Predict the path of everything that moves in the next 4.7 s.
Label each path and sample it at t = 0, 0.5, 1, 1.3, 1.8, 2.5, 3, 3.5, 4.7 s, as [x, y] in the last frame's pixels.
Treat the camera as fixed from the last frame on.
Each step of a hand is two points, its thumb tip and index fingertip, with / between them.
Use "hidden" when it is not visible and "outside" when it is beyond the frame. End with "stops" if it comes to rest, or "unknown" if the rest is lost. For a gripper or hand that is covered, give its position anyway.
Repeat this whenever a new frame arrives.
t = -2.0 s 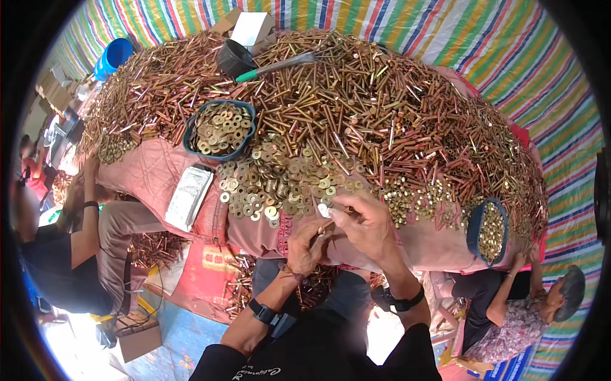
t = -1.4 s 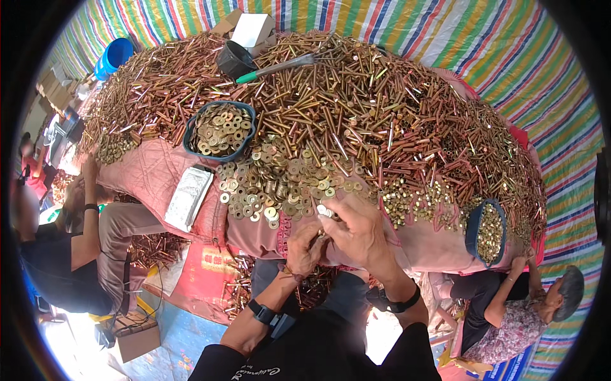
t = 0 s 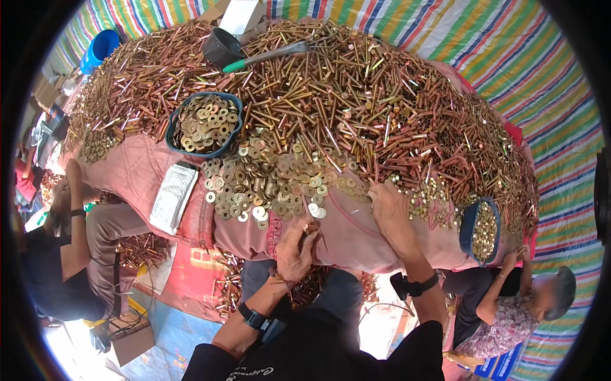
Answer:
left hand: [312, 234]/[310, 217] [313, 234]/[311, 218] [315, 235]/[315, 221] [313, 237]/[314, 222] [311, 236]/[312, 226] [310, 236]/[314, 225] [309, 236]/[311, 225] [309, 234]/[307, 225] [326, 260]/[322, 254]
right hand: [372, 194]/[373, 192] [369, 199]/[373, 198] [326, 227]/[323, 219] [313, 231]/[311, 222] [310, 229]/[314, 220] [303, 235]/[313, 224] [301, 239]/[311, 226] [305, 236]/[316, 225] [366, 124]/[346, 112]

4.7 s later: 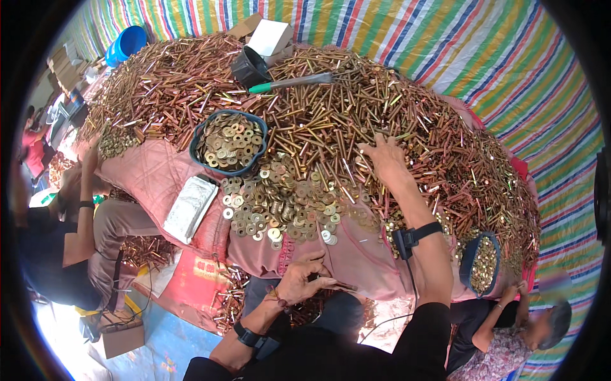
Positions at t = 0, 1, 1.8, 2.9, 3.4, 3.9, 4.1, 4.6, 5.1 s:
bunch of brass-coloured bolts: hidden hidden [346, 227] [347, 235] [346, 233] [351, 236] [354, 238] [353, 241] [354, 231]
left hand: [333, 284]/[329, 278] [332, 278]/[328, 274] [326, 265]/[326, 264] [315, 251]/[323, 243] [339, 233]/[324, 221] [337, 241]/[325, 235] [338, 243]/[326, 235] [338, 248]/[335, 235] [355, 236]/[345, 231]
right hand: [381, 158]/[363, 145] [363, 175]/[358, 169] [348, 250]/[343, 239] [358, 254]/[362, 249] [353, 256]/[359, 251] [348, 259]/[353, 254] [348, 259]/[354, 254] [363, 244]/[364, 240] [352, 241]/[355, 240]

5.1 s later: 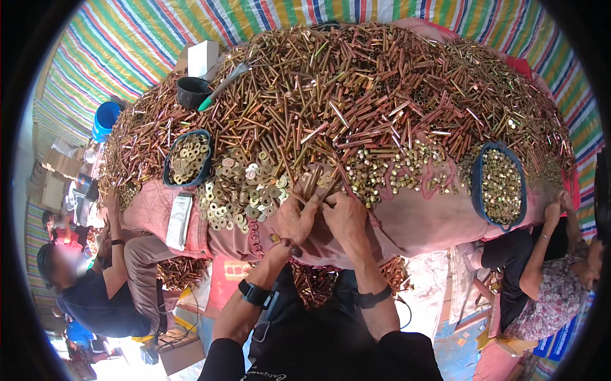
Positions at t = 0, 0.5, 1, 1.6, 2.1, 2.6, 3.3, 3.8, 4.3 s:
bunch of brass-coloured bolts: [311, 192] [306, 200] [276, 221] [273, 221] [275, 219] [275, 219] [276, 219] [278, 224] [280, 223]
left hand: [318, 198]/[312, 196] [319, 208]/[311, 197] [294, 213]/[290, 214] [286, 212]/[291, 210] [291, 211]/[296, 214] [292, 211]/[294, 214] [289, 211]/[295, 211] [291, 216]/[292, 213] [300, 215]/[291, 210]
right hand: [325, 203]/[330, 201] [327, 221]/[327, 214] [306, 168]/[314, 174] [306, 167]/[322, 178] [304, 161]/[297, 153] [292, 159]/[304, 156] [296, 183]/[306, 181] [293, 206]/[305, 194] [305, 205]/[300, 210]

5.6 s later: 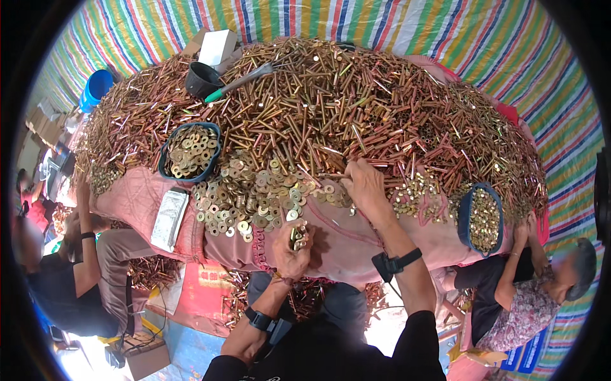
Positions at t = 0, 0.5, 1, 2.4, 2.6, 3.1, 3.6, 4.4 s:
right hand: [343, 178]/[350, 175] [353, 166]/[360, 165] [310, 204]/[325, 180] [309, 206]/[322, 178] [303, 193]/[317, 166] [301, 191]/[315, 171] [287, 181]/[309, 162] [312, 206]/[308, 194]

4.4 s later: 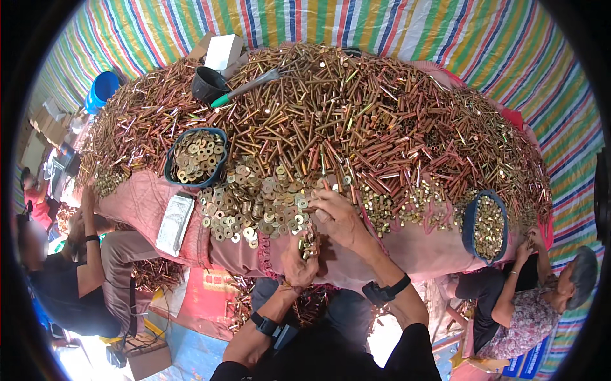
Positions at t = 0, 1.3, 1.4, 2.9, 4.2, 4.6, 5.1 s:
handful of copper-coloured sleeves: [323, 203] [350, 238] [349, 238] [350, 242] hidden hidden hidden
left hand: [315, 246]/[307, 230] [314, 237]/[311, 233] [315, 238]/[311, 233] [320, 237]/[314, 232] [322, 239]/[315, 229] [320, 241]/[315, 231] [321, 236]/[313, 231]
right hand: [318, 213]/[314, 201] [351, 242]/[357, 237] [351, 241]/[357, 236] [355, 247]/[362, 239] [323, 213]/[321, 192] [337, 224]/[337, 209] [357, 218]/[361, 213]

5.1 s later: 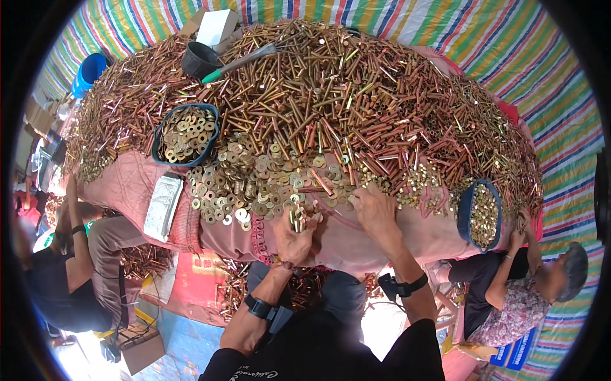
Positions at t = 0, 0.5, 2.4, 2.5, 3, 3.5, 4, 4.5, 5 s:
right hand: [353, 199]/[358, 194] [327, 205]/[323, 193] [319, 208]/[326, 200] [318, 208]/[329, 205] [324, 210]/[328, 202] [315, 216]/[327, 202] [319, 214]/[329, 206] [341, 204]/[346, 196] [351, 215]/[353, 212]

